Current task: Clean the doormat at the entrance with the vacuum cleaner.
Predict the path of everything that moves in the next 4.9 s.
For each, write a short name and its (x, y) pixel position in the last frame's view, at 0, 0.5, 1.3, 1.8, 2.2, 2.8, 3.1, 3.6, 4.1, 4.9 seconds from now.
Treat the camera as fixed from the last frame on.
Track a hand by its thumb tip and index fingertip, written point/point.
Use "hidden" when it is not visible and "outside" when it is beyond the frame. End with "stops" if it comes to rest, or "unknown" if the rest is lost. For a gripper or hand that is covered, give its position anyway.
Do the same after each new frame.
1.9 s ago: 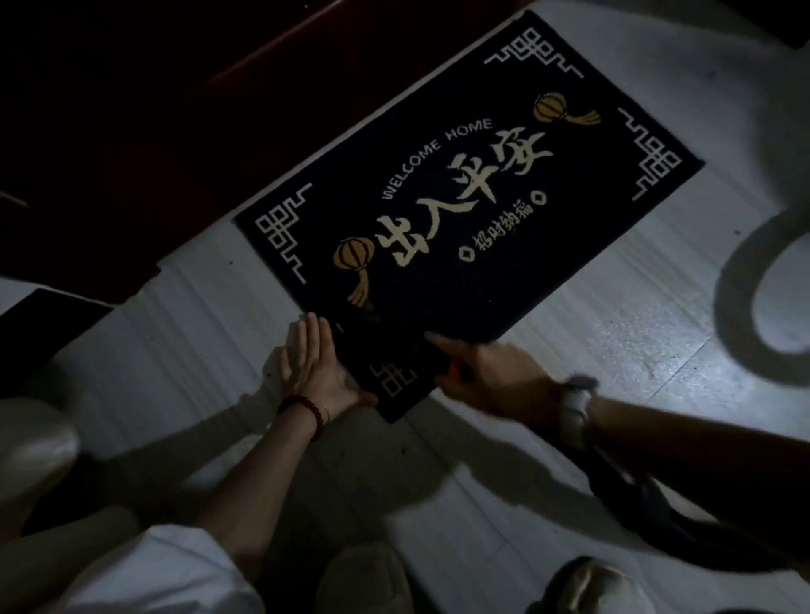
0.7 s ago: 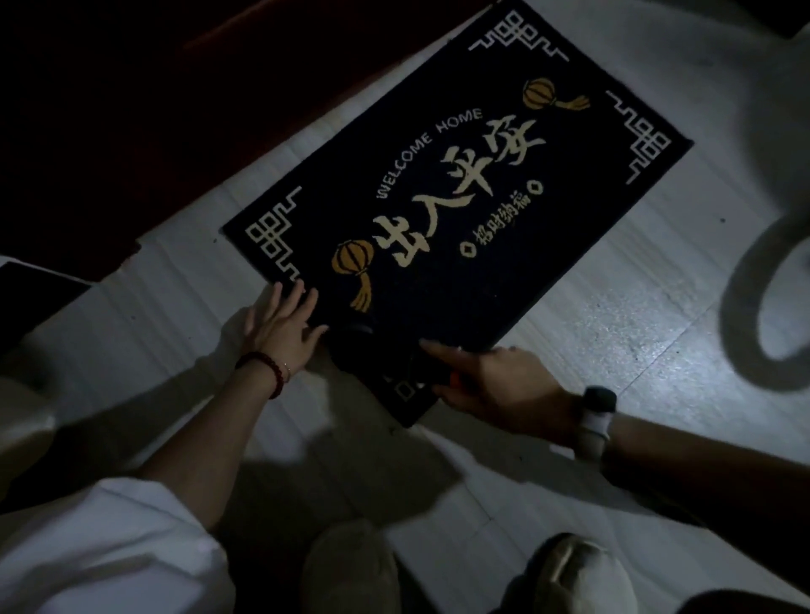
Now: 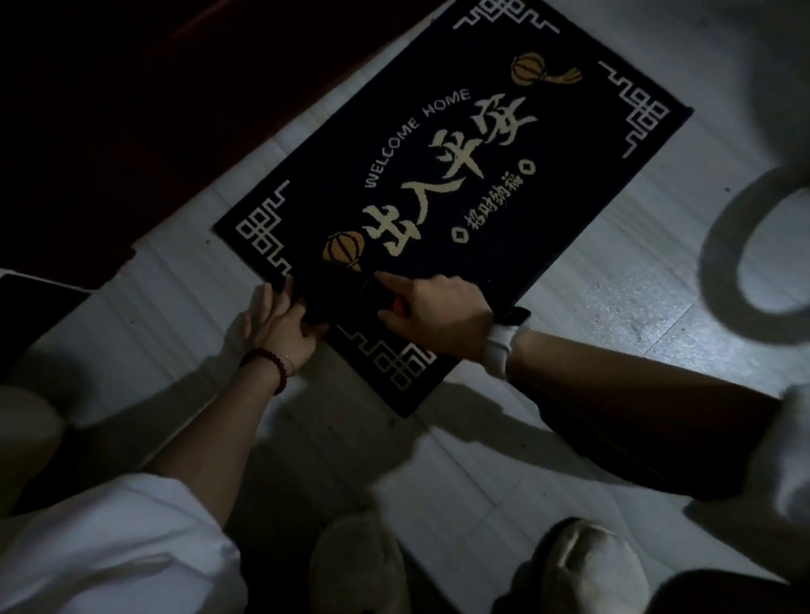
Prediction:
black vacuum hose with orange collar and brush nozzle: (399, 305) (468, 338) (483, 411) (479, 335) (524, 378) (590, 382) (581, 369) (651, 274) (656, 245) (597, 222)
left hand: (321, 321)/(308, 291) (343, 331)/(305, 282) (332, 323)/(317, 282) (331, 327)/(318, 284) (330, 329)/(319, 284) (405, 342)/(385, 289) (408, 343)/(381, 286) (402, 340)/(376, 284) (384, 334)/(362, 276) (461, 299)/(439, 229)
right hand: (382, 299)/(377, 254) (447, 333)/(443, 281) (460, 400)/(449, 341) (457, 336)/(447, 289) (502, 376)/(485, 328) (569, 379)/(560, 328) (565, 363)/(565, 309) (627, 268)/(641, 231) (633, 235)/(643, 200) (582, 216)/(574, 191)

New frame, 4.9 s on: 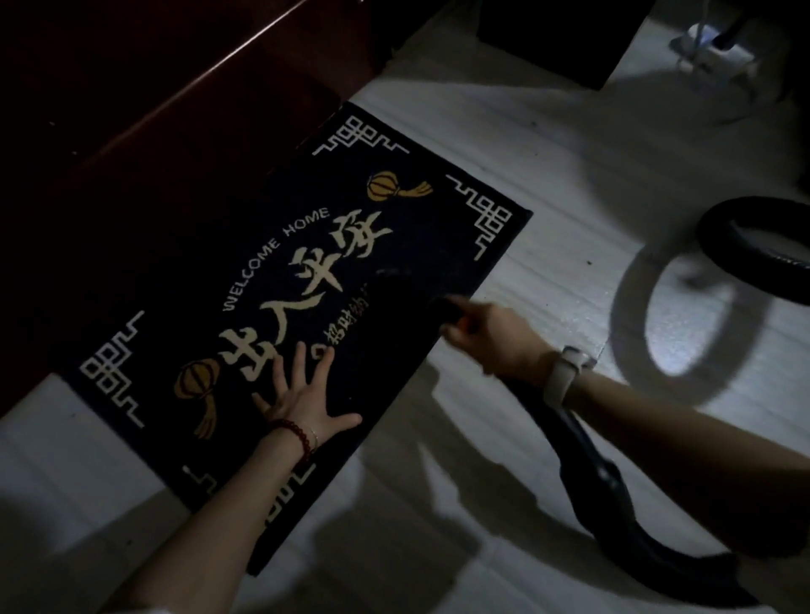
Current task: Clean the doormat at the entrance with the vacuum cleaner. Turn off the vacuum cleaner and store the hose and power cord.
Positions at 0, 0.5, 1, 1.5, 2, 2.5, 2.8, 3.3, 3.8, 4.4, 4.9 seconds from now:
black vacuum hose with orange collar and brush nozzle: (463, 323) (486, 339) hidden hidden hidden hidden hidden hidden hidden hidden hidden
right hand: (446, 322)/(438, 295) (467, 337)/(458, 308) unknown

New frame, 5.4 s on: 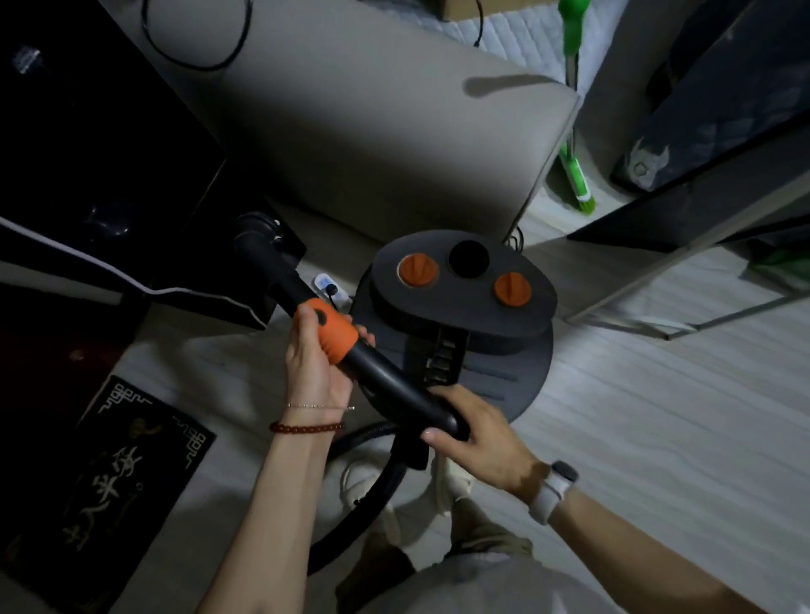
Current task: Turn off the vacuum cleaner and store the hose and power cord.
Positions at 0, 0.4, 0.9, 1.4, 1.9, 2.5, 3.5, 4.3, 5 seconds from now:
black vacuum hose with orange collar and brush nozzle: (348, 348) (400, 377) (532, 398) (615, 299) (569, 238) (331, 124) (149, 355) (256, 518) (333, 558)
left hand: (309, 298)/(335, 304) (364, 322)/(366, 315) (534, 424)/(496, 372) (612, 344)/(560, 269) (523, 320)/(489, 285) (277, 190)/(278, 202) (132, 401)/(139, 415) (262, 481)/(285, 432) (321, 571)/(352, 494)
right hand: (419, 431)/(418, 390) (488, 469)/(508, 401) (579, 442)/(617, 368) (633, 308)/(642, 239) (637, 254)/(654, 191) (436, 168)/(454, 121) (168, 297)/(239, 302) (249, 549)/(300, 502) outside/(383, 560)

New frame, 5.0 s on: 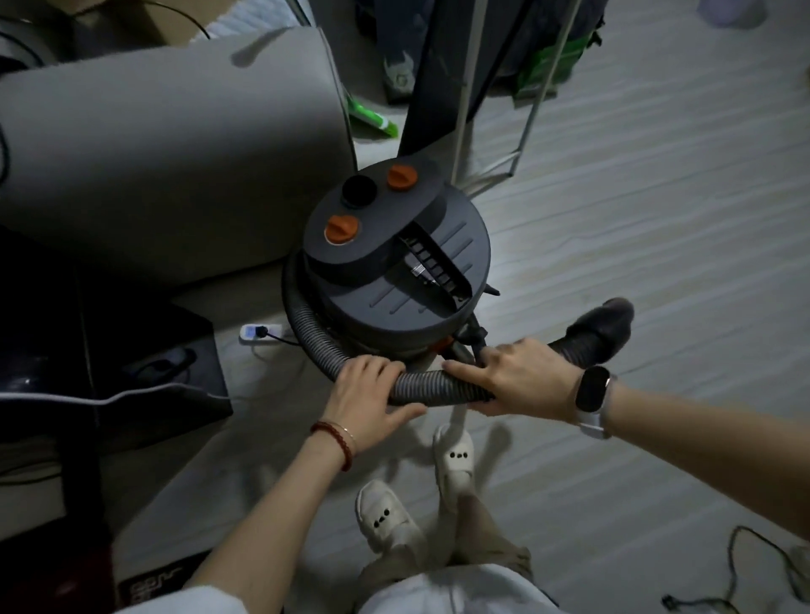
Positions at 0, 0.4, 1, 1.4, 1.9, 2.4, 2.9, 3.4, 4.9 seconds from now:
black vacuum hose with orange collar and brush nozzle: (424, 387) (448, 355) (453, 348) (450, 352) (441, 357) (423, 364) stops
black power cord with plug: (278, 338) (278, 338) (278, 338) (278, 338) (278, 338) (278, 338) (278, 338) (267, 329) (226, 286)
left hand: (425, 403)/(403, 366) (455, 355)/(422, 343) (461, 343)/(427, 345) (455, 350)/(421, 350) (439, 350)/(413, 345) (233, 383)/(217, 371) (239, 334)/(234, 327) (257, 338)/(252, 318) (231, 304)/(231, 300)
right hand: (480, 418)/(456, 367) (505, 344)/(471, 320) (488, 320)/(491, 295) (481, 323)/(489, 283) (478, 326)/(486, 292) (301, 371)/(294, 342) (261, 340)/(266, 329) (263, 326)/(268, 323) (212, 292)/(201, 295)

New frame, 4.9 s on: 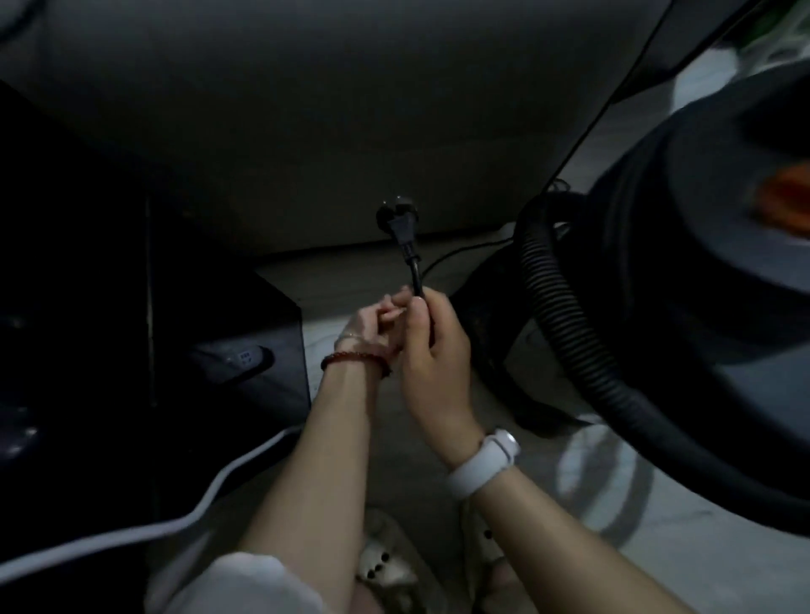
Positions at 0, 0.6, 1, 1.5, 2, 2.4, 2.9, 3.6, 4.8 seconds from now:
black power cord with plug: (418, 285) outside hidden hidden outside hidden hidden hidden outside
left hand: (393, 310)/(407, 307) outside unknown
right hand: (410, 297)/(389, 301) outside outside unknown

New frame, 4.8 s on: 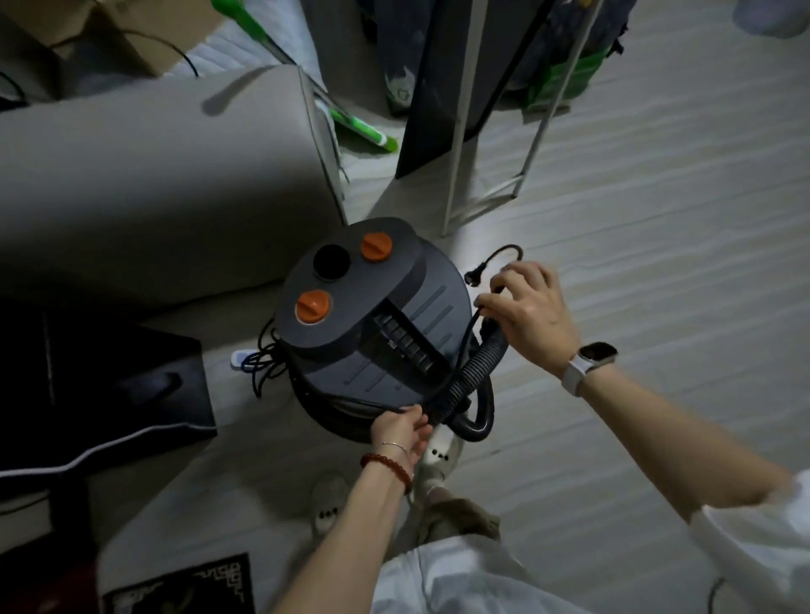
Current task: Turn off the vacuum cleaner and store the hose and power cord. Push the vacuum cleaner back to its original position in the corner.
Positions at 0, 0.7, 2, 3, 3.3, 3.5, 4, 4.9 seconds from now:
black power cord with plug: (466, 342) (285, 357) stops
left hand: (420, 409)/(423, 412) (395, 402)/(394, 398) (594, 366)/(579, 334) outside outside outside outside outside
right hand: (486, 309)/(482, 301) (438, 337)/(437, 319) (639, 366)/(630, 404) outside outside outside outside outside

